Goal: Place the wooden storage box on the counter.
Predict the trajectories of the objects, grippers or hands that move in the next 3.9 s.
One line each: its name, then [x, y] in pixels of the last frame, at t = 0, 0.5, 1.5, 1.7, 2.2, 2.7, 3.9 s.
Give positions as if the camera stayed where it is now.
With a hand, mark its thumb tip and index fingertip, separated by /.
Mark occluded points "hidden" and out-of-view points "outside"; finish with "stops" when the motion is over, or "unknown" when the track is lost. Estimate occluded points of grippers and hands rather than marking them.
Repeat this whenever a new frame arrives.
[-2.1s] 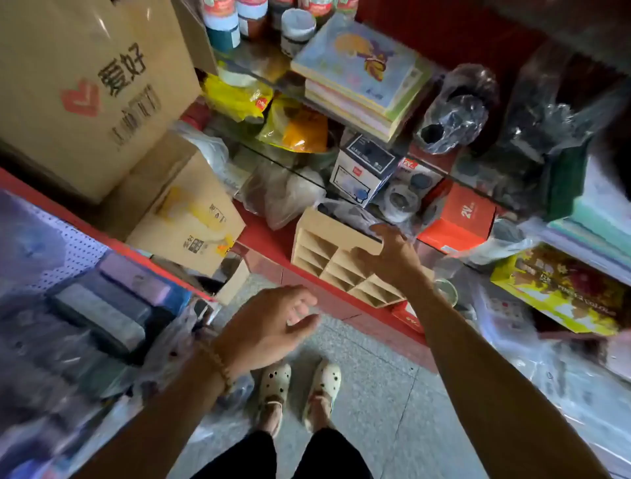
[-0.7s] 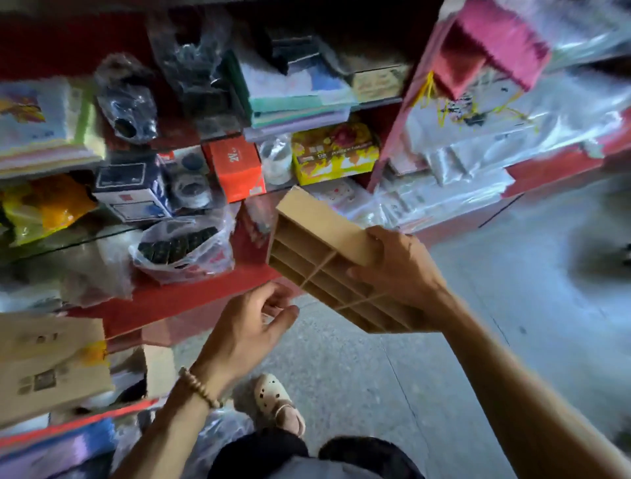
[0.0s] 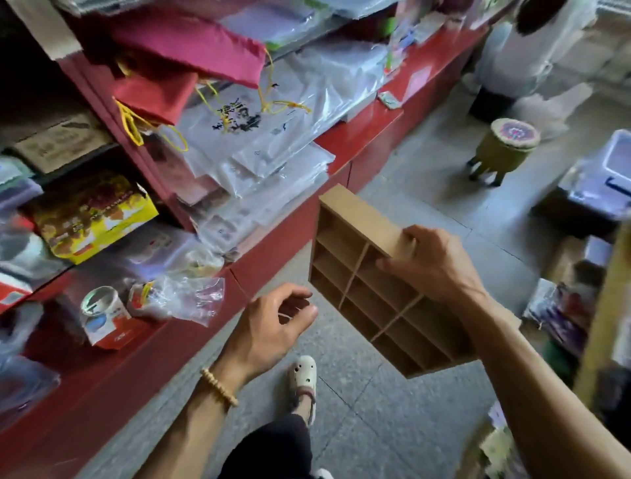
wooden nine-compartment box: [399, 284] [494, 109] outside outside outside outside [429, 48]
left hand: [316, 308]/[316, 297] [430, 151]/[430, 146] [495, 16]/[492, 15] outside/[496, 2] outside outside [454, 28]/[449, 33]
right hand: [376, 260]/[392, 237] [481, 129]/[495, 121] [516, 4]/[521, 2] outside outside [456, 5]/[464, 2] [435, 42]/[434, 46]

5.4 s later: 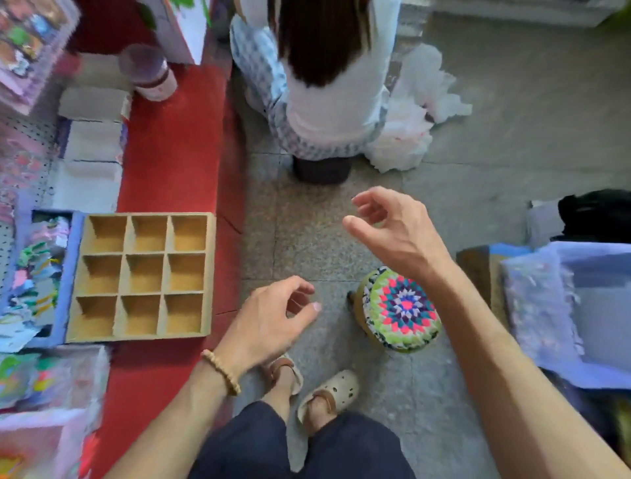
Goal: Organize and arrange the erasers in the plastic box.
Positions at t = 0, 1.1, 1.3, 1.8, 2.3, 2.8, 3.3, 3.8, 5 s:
left hand: [318, 304]/[315, 292] outside outside [609, 315]/[603, 310] [585, 297]/[587, 295] [564, 299]/[578, 298] [560, 299]/[573, 293] [561, 298]/[559, 284] [544, 286]/[549, 285]
right hand: [344, 219]/[351, 207] outside outside outside [615, 327]/[622, 332] [566, 310]/[575, 318] [560, 306]/[579, 311] [549, 297]/[564, 301] [542, 312]/[553, 308]

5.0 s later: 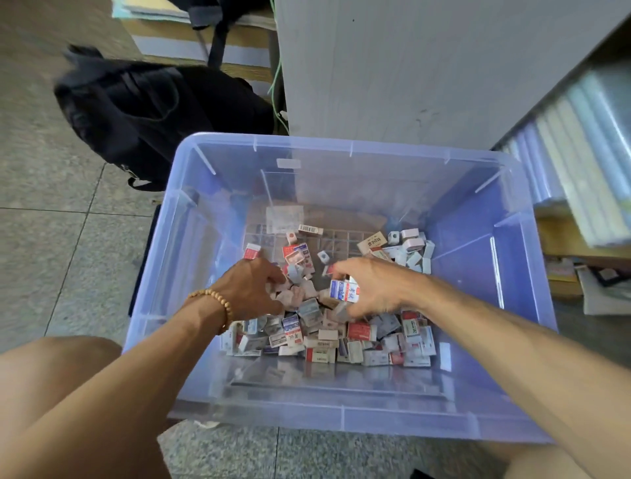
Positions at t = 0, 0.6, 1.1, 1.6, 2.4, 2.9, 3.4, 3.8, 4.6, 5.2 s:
blue and white eraser: hidden hidden hidden hidden [296, 272] [279, 256] [279, 256] [279, 256] [300, 241] [317, 242]
cream eraser with red end: hidden hidden hidden hidden hidden [297, 285] [300, 282] [292, 238] [299, 250] [324, 247]
cream eraser with red stripe: hidden hidden hidden hidden hidden [272, 315] [270, 283] [256, 269] [264, 275] [281, 266]
left hand: [283, 303]/[285, 279] [305, 296]/[280, 249] [301, 289]/[287, 265] [301, 286]/[308, 262] [279, 345]/[285, 333] [273, 340]/[278, 320] [286, 298]/[279, 287] [269, 283]/[268, 276] [267, 282]/[268, 281] [282, 276]/[284, 261]
right hand: [342, 318]/[332, 282] [287, 273]/[271, 240] [308, 273]/[291, 257] [327, 290]/[337, 288] [309, 305]/[293, 252] [296, 305]/[298, 278] [302, 298]/[296, 278] [286, 243]/[287, 227] [293, 261]/[303, 261] [312, 259]/[328, 258]

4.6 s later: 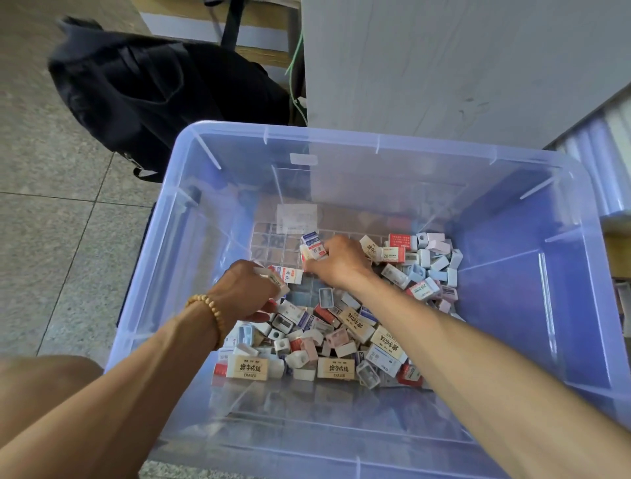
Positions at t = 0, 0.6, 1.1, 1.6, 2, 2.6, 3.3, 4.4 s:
blue and white eraser: [313, 244] [331, 246] [343, 250] hidden hidden hidden hidden hidden
cream eraser with red end: [312, 254] [339, 253] [331, 256] [327, 254] [338, 247] [341, 251] [320, 245] [325, 248]
cream eraser with red stripe: [272, 281] [291, 272] [295, 247] [298, 247] [327, 258] [324, 258] [306, 245] [309, 245]
red-sleeved white eraser: [290, 276] [290, 276] [290, 276] [290, 276] [290, 276] [290, 276] [295, 239] [295, 242]
left hand: [275, 288]/[276, 287] [291, 281]/[294, 264] [293, 259]/[290, 244] [313, 251]/[310, 253] [327, 253]/[322, 251] [318, 279]/[274, 259] [291, 259]/[289, 232] [338, 324]/[342, 293]
right hand: [304, 264]/[314, 265] [325, 263]/[343, 263] [342, 263]/[354, 255] [331, 245]/[330, 246] [340, 239]/[342, 251] [331, 268]/[341, 225] [311, 256]/[321, 228] [375, 302]/[376, 278]

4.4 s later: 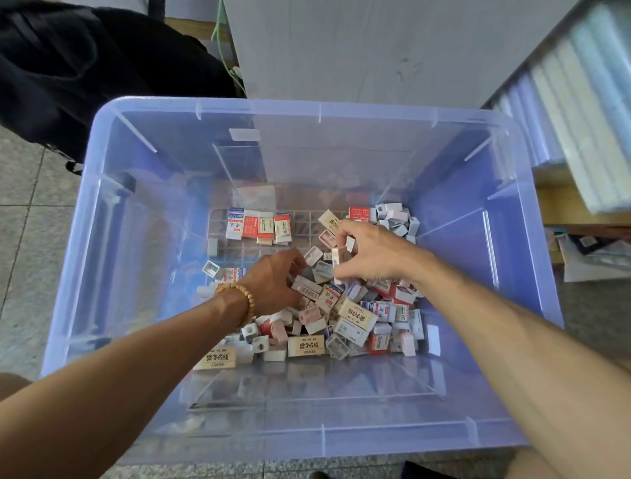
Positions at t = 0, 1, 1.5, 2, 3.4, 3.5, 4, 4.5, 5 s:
cream eraser with red end: [283, 228] [283, 228] [283, 228] [283, 228] [283, 228] [283, 228] [286, 227] [258, 222] [255, 221]
cream eraser with red stripe: [265, 227] [265, 227] [265, 227] [265, 227] [265, 227] [265, 227] [270, 226] [242, 223] [240, 223]
small white eraser: [307, 288] [235, 230] [242, 216] [248, 213] [249, 220] [250, 220] [252, 218] [242, 219] [232, 219]
tan eraser with black print: [331, 222] [308, 236] [315, 226] [312, 227] [305, 227] [305, 227] [301, 232] [275, 227] [274, 225]
left hand: [305, 302]/[307, 271] [235, 243]/[238, 238] [222, 211]/[230, 208] [221, 220]/[229, 205] [237, 232]/[223, 212] [233, 236]/[228, 220] [252, 238]/[259, 214] [241, 241]/[247, 217] [256, 247]/[256, 213]
right hand: [338, 276]/[337, 252] [307, 224]/[308, 220] [316, 212]/[316, 210] [310, 214]/[313, 211] [299, 226]/[306, 208] [299, 226]/[306, 206] [298, 240]/[297, 215] [272, 242]/[269, 218] [296, 259]/[285, 239]

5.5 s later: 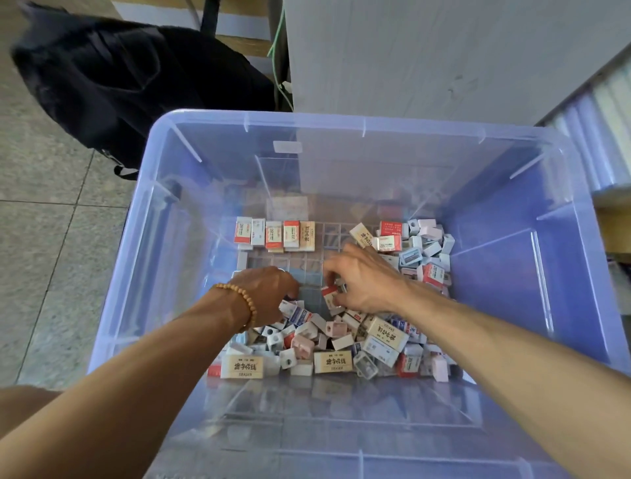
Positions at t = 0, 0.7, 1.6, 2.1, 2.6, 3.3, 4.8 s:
cream eraser with red band: [332, 298] [331, 253] [321, 240] stops
white printed eraser: [288, 308] [287, 254] [288, 237] [298, 221] [308, 229] [308, 237] [305, 226]
red and white eraser: [387, 243] hidden hidden hidden hidden hidden [371, 245]
blue-sleeved eraser: hidden hidden [270, 284] [270, 284] hidden hidden [317, 256]
left hand: [281, 308]/[297, 290] [291, 262]/[289, 260] [295, 245]/[293, 240] [304, 222]/[298, 223] [307, 227]/[298, 218] [314, 242]/[308, 219] [326, 267]/[332, 247]
right hand: [333, 297]/[331, 285] [329, 251]/[320, 237] [332, 252]/[324, 238] [337, 246]/[336, 240] [345, 238]/[346, 232] [363, 246]/[365, 233] [370, 240]/[375, 253]

